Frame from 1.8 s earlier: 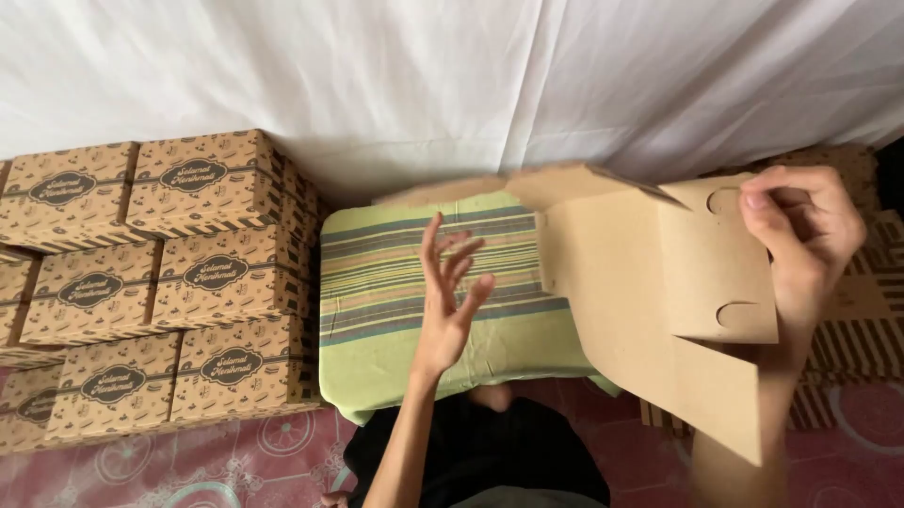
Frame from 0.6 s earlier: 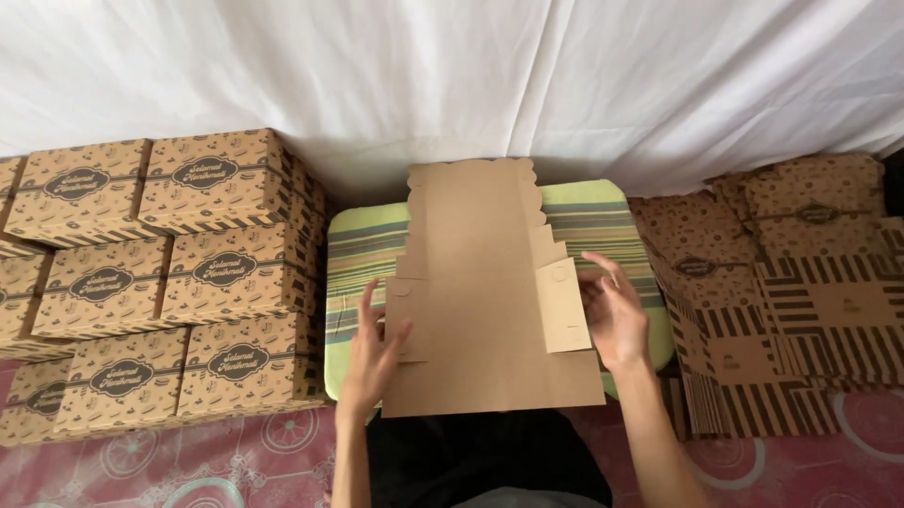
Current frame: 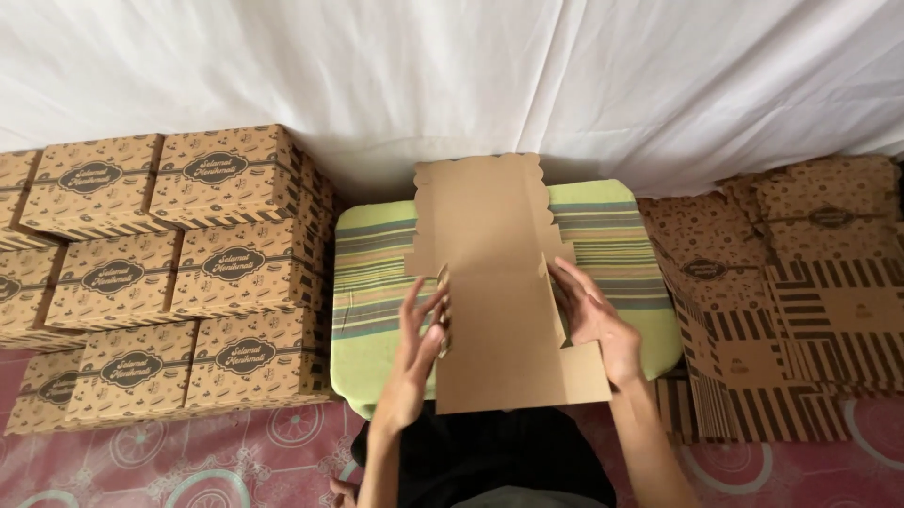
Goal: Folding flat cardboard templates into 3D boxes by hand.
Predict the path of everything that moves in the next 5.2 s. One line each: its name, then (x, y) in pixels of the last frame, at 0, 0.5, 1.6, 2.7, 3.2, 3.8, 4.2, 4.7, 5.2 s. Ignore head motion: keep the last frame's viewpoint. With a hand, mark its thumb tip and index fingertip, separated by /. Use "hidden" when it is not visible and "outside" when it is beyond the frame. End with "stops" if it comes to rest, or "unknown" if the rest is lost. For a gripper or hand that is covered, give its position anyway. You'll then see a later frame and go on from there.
brown cardboard box template: (492, 285) (488, 271) (485, 269) (488, 269) (485, 270) (487, 271) (488, 264) (487, 264) (488, 254)
left hand: (438, 326)/(422, 276) (515, 340)/(504, 295) (523, 340)/(506, 296) (507, 307)/(469, 268) (475, 384)/(457, 326) (475, 386)/(441, 322) (447, 320)/(452, 300) (435, 314)/(440, 302) (426, 319)/(399, 289)
right hand: (581, 307)/(554, 258) (527, 333)/(507, 282) (524, 311)/(519, 272) (528, 350)/(531, 302) (526, 350)/(524, 305) (538, 385)/(538, 327) (556, 308)/(535, 288) (464, 382)/(453, 358) (454, 353)/(434, 321)

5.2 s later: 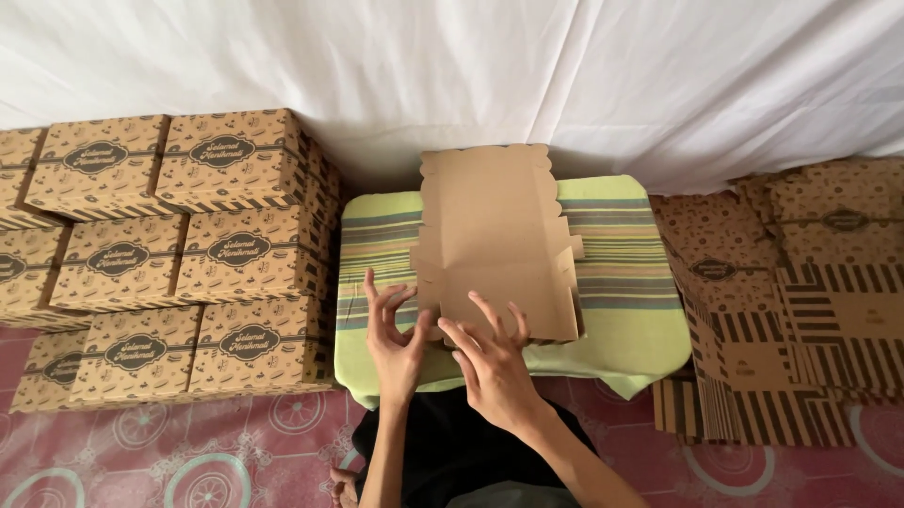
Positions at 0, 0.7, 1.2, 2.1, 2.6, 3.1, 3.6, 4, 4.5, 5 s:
left hand: (432, 318)/(405, 286) (443, 332)/(418, 284) stops

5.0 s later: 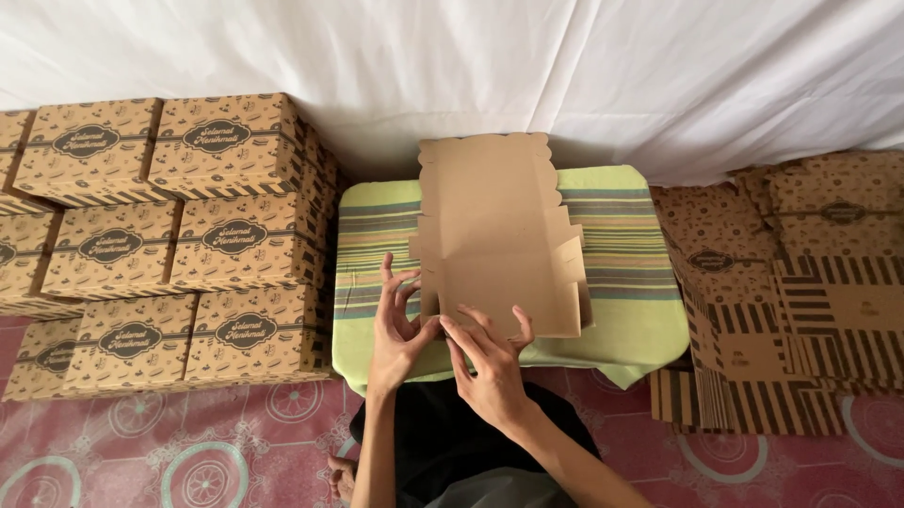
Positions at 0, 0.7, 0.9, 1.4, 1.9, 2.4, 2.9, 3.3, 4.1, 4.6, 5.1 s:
left hand: (442, 324)/(423, 277) (445, 323)/(421, 276) (446, 325)/(423, 277) (442, 320)/(415, 275) (444, 322)/(418, 275) (449, 325)/(429, 281) (451, 323)/(447, 307) (456, 328)/(447, 316) (453, 324)/(451, 323) (450, 326)/(449, 331) (578, 354)/(562, 327)
right hand: (452, 342)/(440, 317) (452, 339)/(441, 316) (452, 338)/(441, 314) (452, 344)/(444, 315) (454, 343)/(444, 319) (467, 351)/(448, 324) (448, 319)/(445, 304) (447, 325)/(440, 305) (467, 323)/(461, 297) (557, 299)/(563, 279) (589, 324)/(598, 288)

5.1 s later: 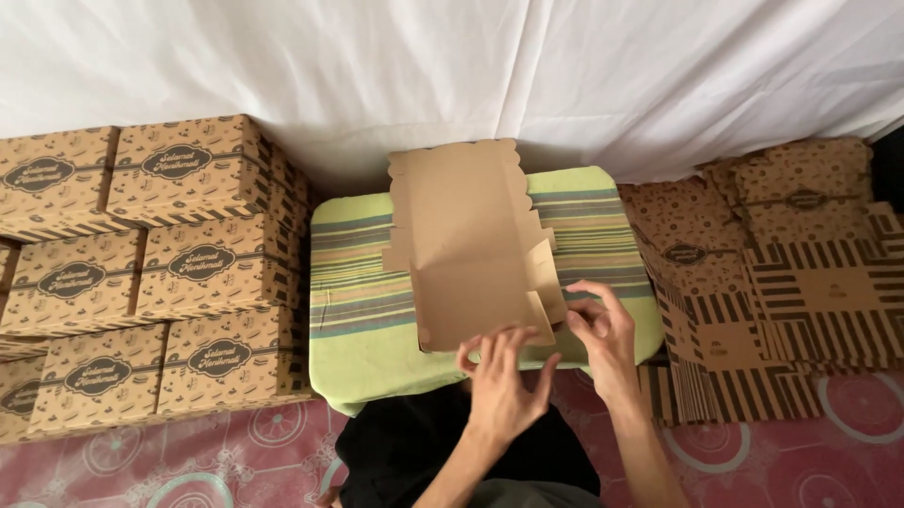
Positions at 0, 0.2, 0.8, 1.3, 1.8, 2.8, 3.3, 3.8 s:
left hand: (554, 354)/(534, 328) (550, 333)/(539, 301) (547, 334)/(559, 312) (553, 332)/(560, 310) (552, 325)/(560, 311) (556, 324)/(559, 278) (540, 321)/(543, 279) (536, 320)/(540, 273)
right hand: (564, 324)/(570, 288) (570, 320)/(559, 298) (557, 325)/(557, 304) stops

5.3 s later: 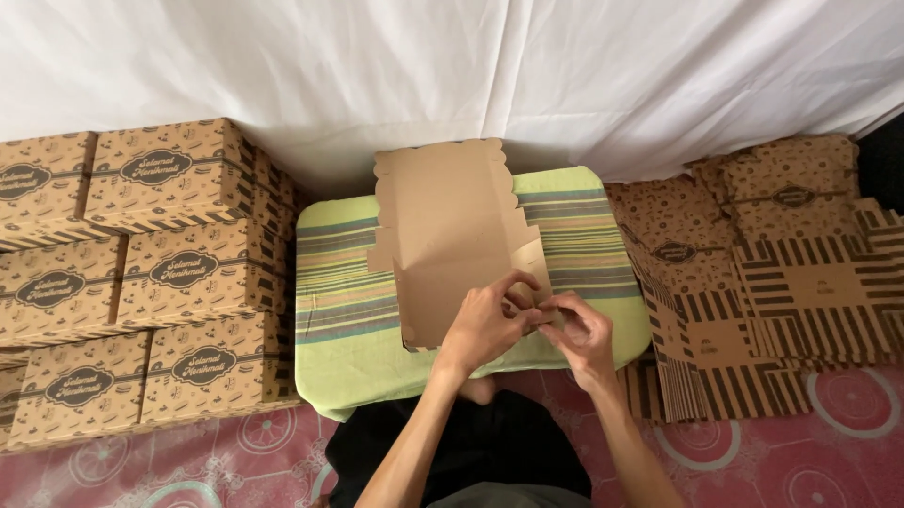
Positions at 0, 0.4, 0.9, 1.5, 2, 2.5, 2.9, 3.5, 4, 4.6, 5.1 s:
brown cardboard box template: (453, 253) (453, 252) (452, 251) (455, 252) (453, 251) (463, 251) (466, 253) (454, 254) (457, 249) (463, 269) (464, 247)
left hand: (541, 319)/(544, 291) (533, 315)/(542, 280) (526, 317)/(520, 268) (520, 315)/(516, 265) (508, 316)/(514, 269) (436, 293)/(397, 239) (419, 312)/(398, 245) (429, 282)/(411, 234) (401, 297)/(395, 238) (401, 275)/(396, 247) (406, 227)/(404, 222)
right hand: (536, 324)/(540, 308) (537, 322)/(540, 307) (536, 322)/(536, 308) (524, 313)/(522, 307) (534, 316)/(521, 311) (528, 307)/(524, 317) (524, 291)/(538, 222) (490, 251)/(495, 221) (517, 258)/(527, 222) (525, 259)/(538, 242) (513, 245)/(527, 227)

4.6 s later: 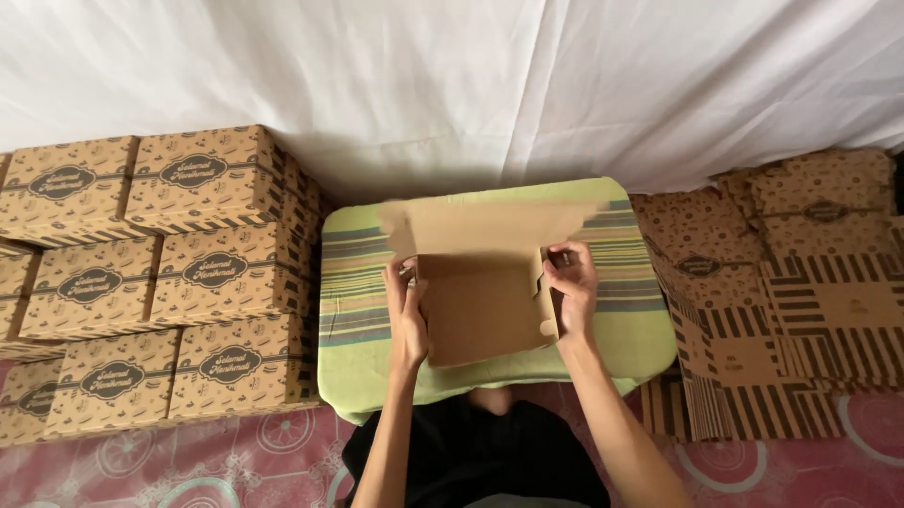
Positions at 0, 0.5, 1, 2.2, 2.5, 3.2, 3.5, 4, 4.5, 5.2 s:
brown cardboard box template: (482, 275) (483, 254) (480, 262) (481, 255) stops
left hand: (421, 280)/(416, 252) (426, 233)/(424, 228) (435, 241)/(405, 221) (445, 253)/(423, 229) (447, 252)/(424, 228) (444, 252)/(422, 228) stops
right hand: (543, 267)/(557, 250) (532, 253)/(546, 235) (520, 246)/(533, 227) (547, 256)/(549, 247) (525, 262)/(545, 250) (537, 262)/(547, 250) (536, 266)/(545, 253) (536, 271)/(545, 258) (513, 281)/(534, 264) (532, 277)/(541, 258)

